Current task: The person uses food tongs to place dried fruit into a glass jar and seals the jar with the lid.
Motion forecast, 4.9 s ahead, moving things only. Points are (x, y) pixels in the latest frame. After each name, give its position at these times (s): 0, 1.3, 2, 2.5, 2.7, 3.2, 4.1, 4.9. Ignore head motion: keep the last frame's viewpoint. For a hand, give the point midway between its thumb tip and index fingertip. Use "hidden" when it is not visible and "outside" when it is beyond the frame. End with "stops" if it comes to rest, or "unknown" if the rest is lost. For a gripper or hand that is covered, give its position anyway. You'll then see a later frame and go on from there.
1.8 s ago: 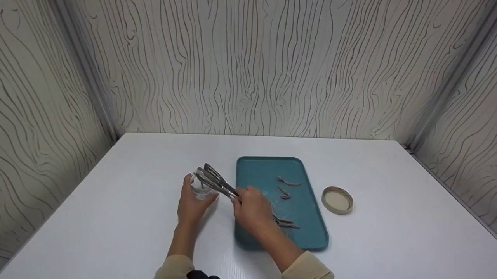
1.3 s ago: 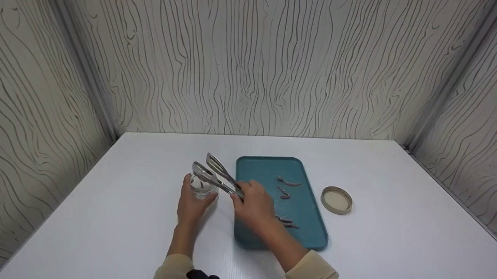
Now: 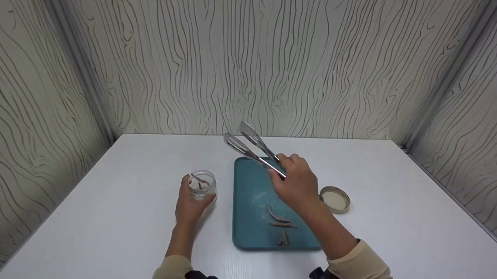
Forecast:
metal food tongs: (268, 160) (318, 190) (316, 205) (315, 206) (315, 205) (317, 203) (289, 171) (255, 172)
short dried fruit strips: (282, 194) (282, 194) (282, 194) (282, 194) (282, 193) (282, 188) (253, 151) (217, 150)
right hand: (278, 171) (325, 200) (323, 216) (323, 216) (323, 216) (323, 214) (299, 185) (263, 186)

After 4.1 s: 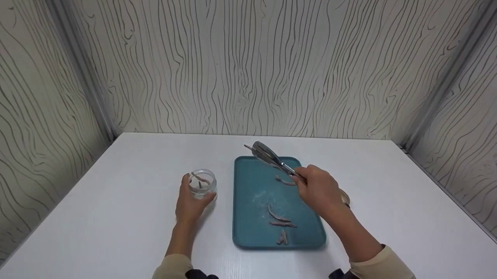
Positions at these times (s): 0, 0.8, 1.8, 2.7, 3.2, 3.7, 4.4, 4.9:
metal food tongs: (289, 170) (255, 171) (236, 189) (230, 189) (234, 189) (238, 184) (258, 177) (283, 175)
short dried fruit strips: (253, 150) (218, 149) (201, 171) hidden hidden hidden hidden hidden
right hand: (299, 185) (263, 185) (243, 201) (240, 203) (241, 199) (244, 195) (262, 186) (285, 183)

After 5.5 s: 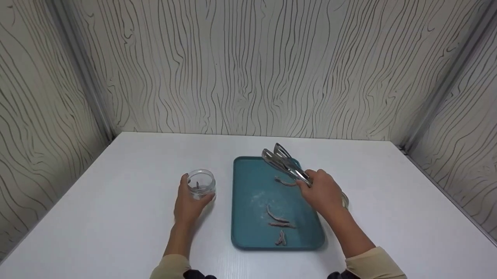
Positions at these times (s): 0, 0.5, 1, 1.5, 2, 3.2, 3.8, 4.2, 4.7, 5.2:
metal food tongs: (302, 176) (311, 184) (309, 191) (306, 193) (307, 194) (303, 176) (288, 164) (273, 159) (248, 163) (236, 176)
curved dried fruit strip: (286, 184) (286, 184) (286, 184) (286, 184) (286, 184) (278, 162) (261, 150) (247, 146) (223, 151) (209, 164)
right hand: (307, 185) (317, 194) (316, 202) (314, 204) (317, 206) (309, 187) (295, 177) (279, 172) (257, 179) (244, 190)

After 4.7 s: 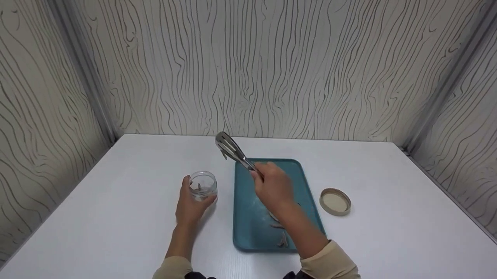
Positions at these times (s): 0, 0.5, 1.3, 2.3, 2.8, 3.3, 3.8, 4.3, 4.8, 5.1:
metal food tongs: (249, 165) (237, 178) (229, 190) (232, 195) (245, 190) (271, 190) (294, 199) (309, 217) (311, 227) (312, 228)
curved dried fruit strip: (224, 153) (211, 166) (205, 181) hidden hidden hidden hidden hidden hidden hidden
right hand: (258, 180) (245, 192) (238, 203) (241, 206) (251, 199) (276, 198) (300, 206) (314, 227) (316, 236) (318, 239)

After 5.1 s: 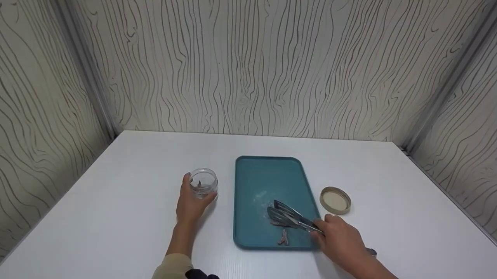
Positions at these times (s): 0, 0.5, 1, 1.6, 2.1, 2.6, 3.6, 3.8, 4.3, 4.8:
metal food tongs: (312, 226) (312, 226) (317, 228) (325, 221) (321, 189) (305, 172) (248, 166) (242, 171) (232, 181) (229, 187)
long curved dried fruit strips: (280, 217) (280, 216) (282, 216) (288, 206) (287, 172) (272, 155) (218, 151) (213, 155) (205, 166) (204, 174)
right hand: (318, 238) (320, 238) (326, 239) (334, 233) (329, 202) (315, 185) (256, 180) (250, 184) (240, 193) (239, 198)

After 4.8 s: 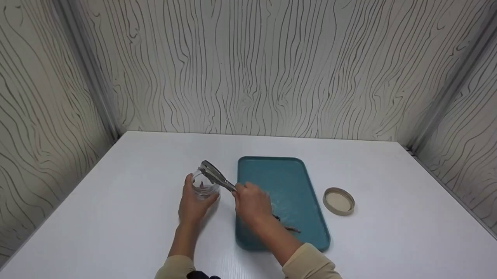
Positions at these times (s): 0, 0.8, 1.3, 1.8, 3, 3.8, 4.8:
metal food tongs: (231, 188) (231, 191) (231, 192) (242, 191) (297, 191) (331, 229) (332, 250)
right hand: (241, 199) (241, 203) (242, 203) (247, 200) (303, 201) (338, 239) (338, 265)

